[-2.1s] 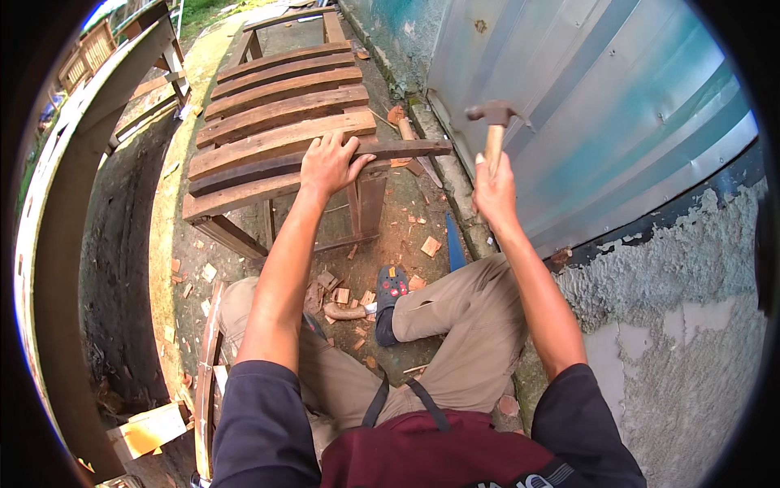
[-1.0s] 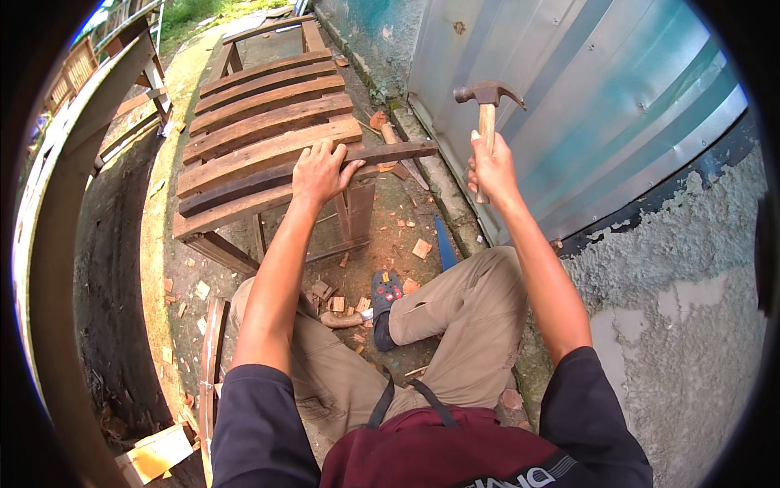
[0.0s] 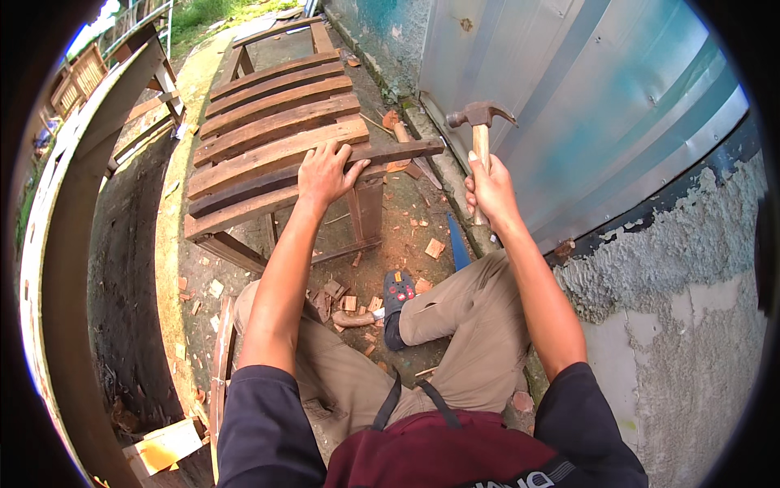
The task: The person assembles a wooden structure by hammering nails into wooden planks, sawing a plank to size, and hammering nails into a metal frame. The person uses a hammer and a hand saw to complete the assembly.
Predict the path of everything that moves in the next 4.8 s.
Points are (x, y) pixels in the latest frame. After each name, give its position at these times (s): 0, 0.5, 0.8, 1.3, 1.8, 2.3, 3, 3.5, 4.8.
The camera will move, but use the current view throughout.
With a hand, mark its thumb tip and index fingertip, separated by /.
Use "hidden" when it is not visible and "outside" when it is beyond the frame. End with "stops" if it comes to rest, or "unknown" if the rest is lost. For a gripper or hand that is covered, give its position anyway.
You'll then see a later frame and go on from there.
claw hammer with wooden handle: (480, 143) (439, 160) (428, 142) (438, 129) (457, 97) (465, 112) (418, 145) (427, 142) (392, 309)
dark narrow wooden plank: (314, 171) (297, 173) (297, 172) (298, 174) (299, 174) (303, 170) (294, 171) (293, 170) (340, 266)
left hand: (365, 162)/(345, 153) (372, 160)/(356, 148) (377, 160)/(357, 149) (377, 158)/(355, 150) (376, 158)/(354, 152) (381, 156)/(360, 149) (376, 160)/(354, 152) (377, 160)/(355, 152) (366, 255)/(361, 250)
right hand: (470, 155)/(470, 164) (430, 191)/(433, 187) (422, 164)/(429, 167) (432, 146)/(440, 156) (451, 109)/(448, 128) (450, 131)/(451, 145) (420, 160)/(430, 168) (430, 158)/(434, 180) (418, 322)/(426, 328)

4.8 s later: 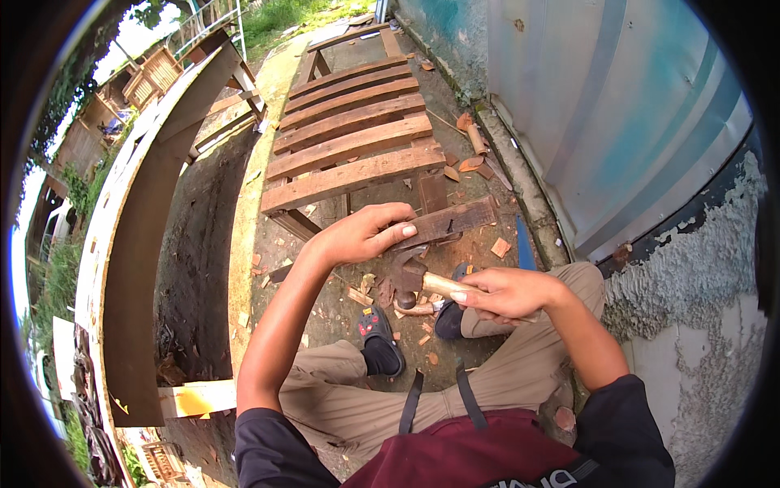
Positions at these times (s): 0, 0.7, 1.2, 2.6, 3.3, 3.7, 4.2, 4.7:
claw hammer with wooden handle: (435, 284) (439, 253) (450, 261) (450, 281) (439, 305) (432, 307) (448, 293) (480, 261)
dark narrow wooden plank: (390, 238) (405, 214) (415, 222) (406, 277) (400, 284) (396, 287) (396, 287) (404, 285)
left hand: (413, 229)/(413, 227) (342, 250)/(337, 256) (324, 251)/(325, 271) (353, 288)/(346, 306) (395, 269)/(403, 271) (410, 274)/(411, 277) (385, 260)/(384, 260) (347, 300)/(349, 306)
right hand: (456, 297)/(466, 309) (457, 286)/(464, 287) (458, 288)/(459, 298) (434, 298)/(438, 295) (442, 325)/(450, 317) (443, 328)/(449, 317) (448, 311)/(455, 312) (495, 273)/(497, 272)

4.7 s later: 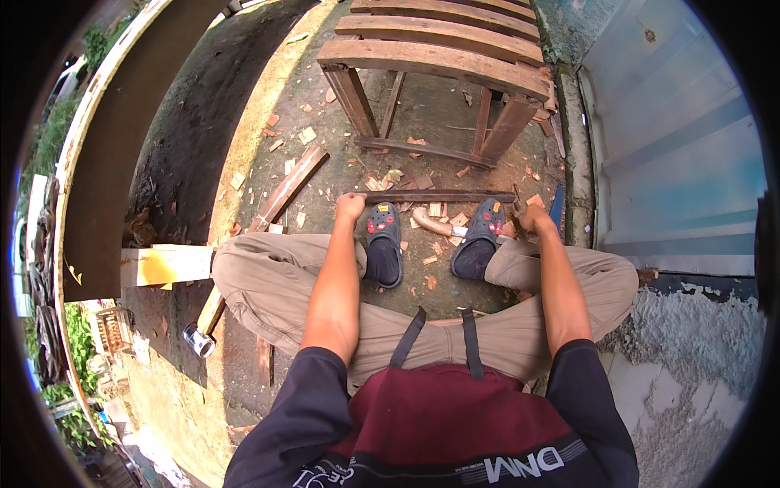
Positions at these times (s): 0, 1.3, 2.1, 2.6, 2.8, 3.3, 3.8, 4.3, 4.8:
claw hammer with wooden handle: (519, 207) (531, 227) stops
dark narrow wooden plank: (433, 195) (429, 206) (437, 156) stops
left hand: (368, 188)/(367, 195) (347, 195)/(343, 200) (349, 142)/(350, 142) stops
right hand: (527, 226)/(528, 226) (516, 203)/(509, 194) (518, 179)/(521, 164) (511, 179)/(514, 166) (509, 182)/(512, 165) stops

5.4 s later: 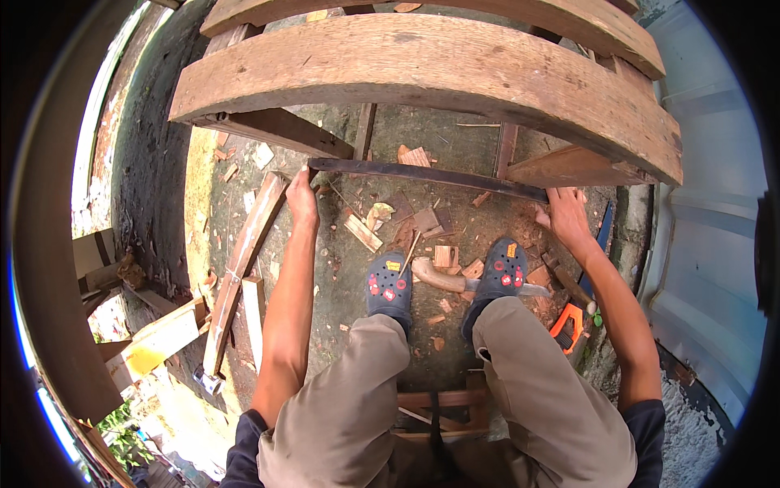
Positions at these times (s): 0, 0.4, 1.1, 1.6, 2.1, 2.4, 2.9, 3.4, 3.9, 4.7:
dark narrow wooden plank: (429, 174) (430, 173) (432, 173) (435, 176) (436, 176) (436, 175) (434, 175) (434, 174) (447, 232) (487, 269)
left hand: (300, 167)/(309, 164) (303, 164)/(315, 161) (313, 158)/(318, 158) (302, 160)/(308, 157) (299, 160)/(304, 158) (299, 159)/(305, 157) (298, 160)/(303, 159) (297, 163)/(297, 157) (524, 253)/(531, 221) (590, 327)/(590, 285)
right hand: (539, 209)/(546, 180) (547, 211)/(553, 182) (548, 212)/(553, 183) (535, 211)/(547, 187) (534, 208)/(543, 187) (535, 209)/(544, 187) (535, 210)/(542, 187) (536, 209)/(544, 186) (545, 256)/(561, 233) (594, 321)/(612, 289)

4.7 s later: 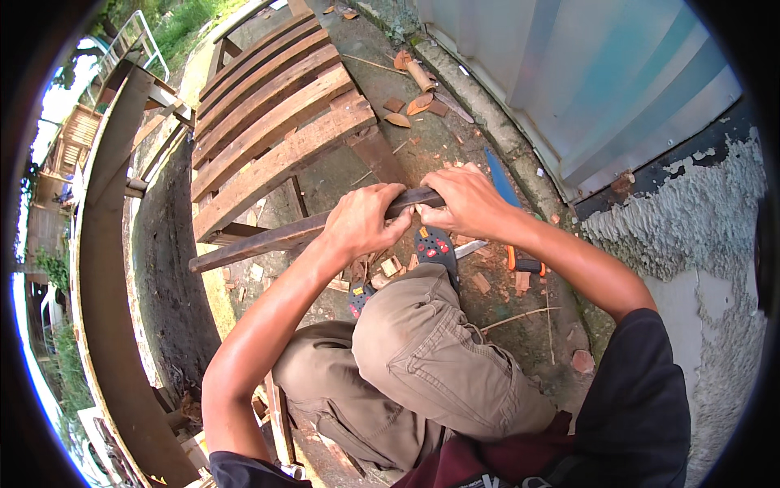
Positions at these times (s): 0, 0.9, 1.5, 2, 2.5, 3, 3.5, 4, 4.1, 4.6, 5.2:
dark narrow wooden plank: (319, 224) (311, 228) (294, 154) (294, 152) (292, 153) (292, 154) (290, 157) (292, 156) (289, 157) (292, 156) (297, 156)
hand saw with orange handle: (511, 205) (505, 214) (525, 227) (581, 138) (433, 176) (423, 173) (419, 166) (426, 159) (426, 174) (424, 170) (401, 136)
left hand: (407, 215)/(398, 199) (389, 169)/(382, 168) (364, 102)/(360, 96) (370, 104)/(358, 95) stops
right hand: (427, 213)/(431, 190) (523, 273)/(530, 254) (532, 270)/(544, 262) (620, 260)/(615, 252) (459, 266)/(470, 251) (445, 265)/(459, 243) (439, 249)/(453, 238) (442, 232)/(457, 228) (444, 250)/(458, 244) (440, 241)/(450, 229) (415, 194)/(433, 196)

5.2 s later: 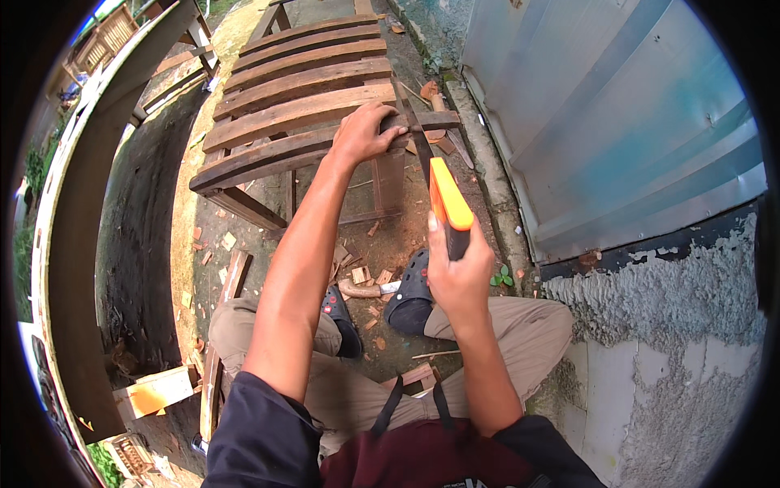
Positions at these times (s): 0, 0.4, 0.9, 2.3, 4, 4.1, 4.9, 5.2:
hand saw with orange handle: (429, 165) (426, 135) (437, 200) (425, 143) (447, 229) (446, 219) (430, 148) (435, 150)
left hand: (403, 130)/(394, 111) (392, 152)/(369, 109) (392, 160)/(361, 130) (411, 162)/(377, 104) (400, 161)/(357, 139) stops
right hand: (435, 218)/(445, 223) (426, 177)/(430, 184) (441, 262)/(440, 275) (422, 188)/(425, 205) (449, 285)/(444, 285) (447, 267)/(442, 271) (432, 193)/(433, 218) (438, 194)/(436, 217)

